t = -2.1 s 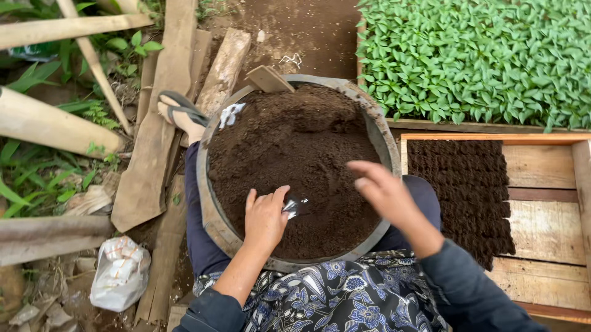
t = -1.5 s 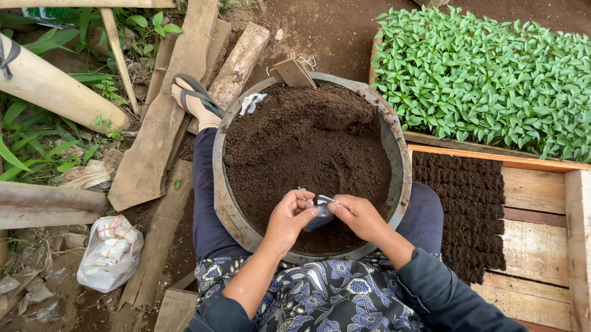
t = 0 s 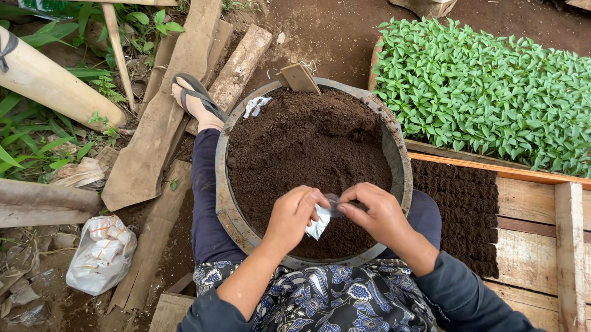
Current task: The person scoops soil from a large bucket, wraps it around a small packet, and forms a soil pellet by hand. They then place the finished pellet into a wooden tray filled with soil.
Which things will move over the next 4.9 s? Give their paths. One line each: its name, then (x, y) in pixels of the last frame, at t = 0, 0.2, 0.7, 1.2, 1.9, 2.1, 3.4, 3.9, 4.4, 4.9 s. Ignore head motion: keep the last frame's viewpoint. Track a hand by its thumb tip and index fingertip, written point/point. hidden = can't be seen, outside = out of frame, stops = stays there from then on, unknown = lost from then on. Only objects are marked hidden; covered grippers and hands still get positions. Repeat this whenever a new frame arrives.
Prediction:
stack of small shiny plastic bags: (318, 223) (318, 223) (318, 223) (318, 223) (318, 223) (318, 223) (314, 220) (291, 230) (288, 222) (327, 225)
small clear plastic soil pouch: (331, 202) (322, 185) (322, 189) (323, 183) (289, 174) (290, 173) (504, 226) (482, 284) (465, 279) (486, 269)
left hand: (315, 190)/(325, 206) (311, 186)/(313, 188) (322, 196)/(325, 184) (335, 190)/(330, 186) (266, 162)/(284, 162) (258, 161)/(286, 161) (294, 230)/(295, 224) (284, 217)/(276, 213) (276, 209)/(273, 203) (328, 210)/(326, 205)
right hand: (340, 206)/(341, 203) (365, 178)/(364, 168) (357, 138)/(339, 136) (337, 190)/(331, 174) (315, 174)/(327, 149) (311, 172)/(312, 151) (497, 229)/(508, 220) (479, 285)/(485, 280) (466, 277)/(469, 273) (492, 264)/(504, 265)

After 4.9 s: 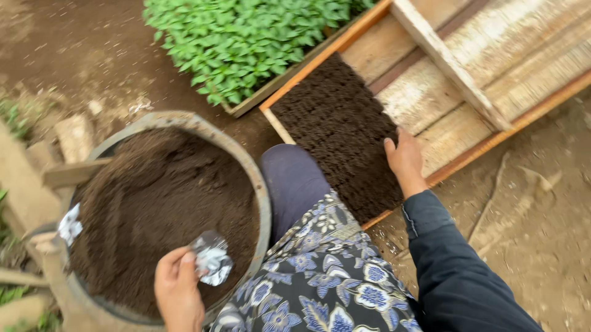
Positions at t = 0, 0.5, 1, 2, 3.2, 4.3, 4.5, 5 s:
stack of small shiny plastic bags: (211, 258) (220, 258) (206, 273) stops
small clear plastic soil pouch: hidden hidden (159, 273) (163, 263) (147, 258) (151, 252) (145, 249) (145, 260)
left hand: (189, 256)/(188, 250) (195, 253)/(197, 250) (157, 285)/(124, 275) (160, 269)/(157, 255) (122, 268)/(136, 252) (114, 274)/(134, 239) (118, 265)/(137, 228) (115, 278)/(136, 250)
right hand: (387, 139)/(399, 128) (199, 256)/(204, 248) (177, 256)/(183, 256) (160, 183)/(153, 191) (192, 224)/(168, 194) (131, 244)/(123, 233) (135, 269)/(118, 250) (165, 235)/(161, 209)

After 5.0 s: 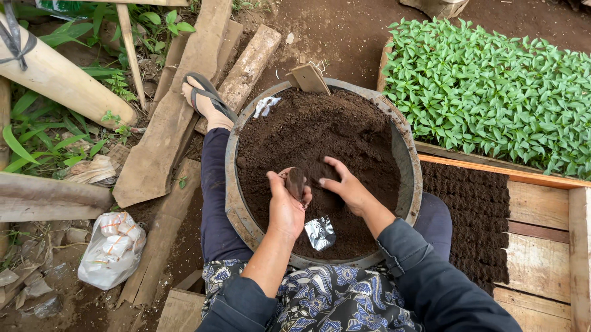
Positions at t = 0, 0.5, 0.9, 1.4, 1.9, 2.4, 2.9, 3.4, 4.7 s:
small clear plastic soil pouch: (295, 184) (308, 180) (348, 166) (530, 241) (485, 285) (480, 284) hidden hidden hidden
small clear plastic soil pouch: (361, 201) (361, 201) (361, 201) (359, 197) (378, 204) (387, 210) (383, 223) (361, 206) (325, 192)
left hand: (269, 174)/(295, 170) (272, 168)/(305, 159) (316, 152)/(341, 144) (350, 196)/(351, 191) (371, 194)/(371, 187) (377, 209)/(376, 202) (372, 212)/(374, 208) (372, 217)/(352, 180) (334, 196)/(333, 192)
right hand: (318, 180)/(323, 158) (317, 172)/(317, 167) (341, 171)/(341, 153) (520, 242)/(532, 234) (485, 284)/(490, 280) (485, 281)/(487, 278) (487, 217)/(490, 202) (361, 206)/(362, 210) (346, 137)/(334, 141)

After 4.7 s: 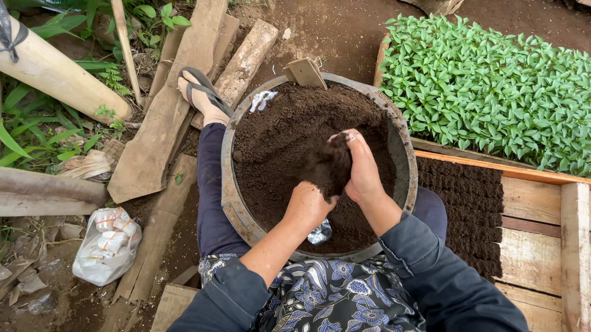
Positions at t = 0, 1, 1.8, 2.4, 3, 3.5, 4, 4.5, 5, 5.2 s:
stack of small shiny plastic bags: (320, 231) (320, 231) (320, 231) (320, 231) (318, 213) (319, 214) (321, 212) (324, 210) (350, 213) (366, 213)
small clear plastic soil pouch: (325, 191) (292, 181) (308, 175) (378, 160) (517, 288) (487, 283) (479, 281) (481, 279) hidden hidden
left hand: (334, 195)/(333, 191) (278, 171)/(284, 163) (279, 164)/(304, 155) (336, 193)/(336, 179) (300, 210)/(306, 191) (297, 205)/(301, 197) (299, 201)/(295, 198) (303, 203)/(299, 198) (320, 207)/(320, 204) (330, 205)/(334, 200)
right hand: (347, 137)/(335, 140) (321, 177)/(329, 149) (317, 167)/(317, 162) (372, 165)/(374, 146) (511, 286)/(523, 284) (487, 281)/(489, 275) (481, 276)/(486, 273) (481, 271)/(487, 272) (485, 231)/(501, 222) (419, 192)/(418, 177)

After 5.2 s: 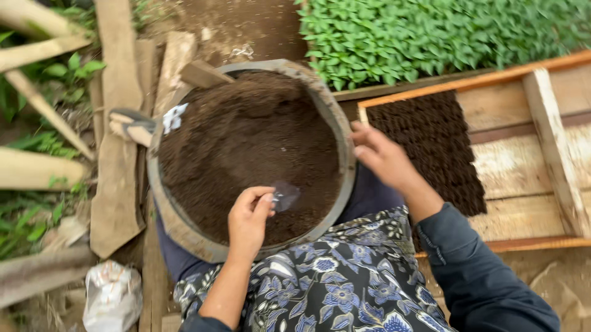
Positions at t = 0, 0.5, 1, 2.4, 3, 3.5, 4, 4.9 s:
stack of small shiny plastic bags: (284, 196) (223, 211) (191, 237) (191, 237) (191, 237) (191, 237) (191, 237) (256, 213)
small clear plastic soil pouch: hidden hidden (229, 176) (240, 177) (209, 187) (222, 181) (232, 164) (477, 221)
left hand: (268, 196)/(271, 189) (254, 203)/(229, 186) (218, 188)/(220, 186) (210, 178)/(225, 163) (168, 184)/(197, 164) (174, 183)/(210, 154) (200, 165)/(216, 144) (234, 208)/(231, 209)
right hand: (354, 149)/(350, 134) (261, 194)/(267, 194) (275, 146)/(274, 136) (243, 181)/(245, 175) (229, 170)/(226, 152) (221, 171)/(213, 163) (228, 170)/(227, 150) (471, 221)/(481, 219)

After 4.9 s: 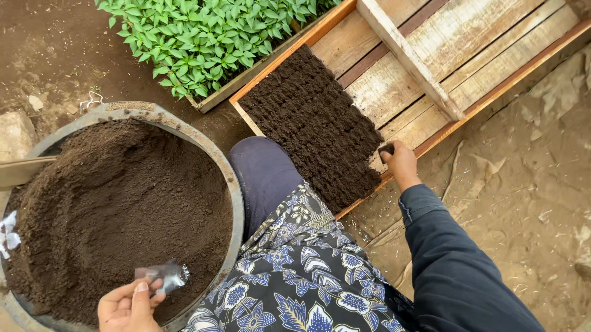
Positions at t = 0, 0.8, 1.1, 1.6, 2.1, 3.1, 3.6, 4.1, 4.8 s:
stack of small shiny plastic bags: (163, 278) (176, 262) (175, 264) (183, 251) (161, 286) stops
small clear plastic soil pouch: (387, 150) (371, 162) (376, 156) hidden hidden hidden hidden hidden hidden
small clear plastic soil pouch: hidden hidden hidden hidden (135, 262) (128, 256) (111, 254) (105, 280) (74, 284)
left hand: (141, 283)/(137, 286) (166, 266)/(162, 264) (162, 265)/(159, 260) (162, 258)/(164, 248) (128, 282)/(109, 276) (138, 262)/(130, 251) (111, 256)/(100, 239) (69, 295)/(82, 274) (35, 315)/(64, 268)
right hand: (383, 153)/(390, 146) (364, 162)/(372, 154) (370, 153)/(386, 143) (185, 219)/(162, 184) (151, 252)/(154, 244) (84, 192)/(76, 209) (137, 252)/(126, 246) (152, 224)/(130, 194) (66, 275)/(55, 272)

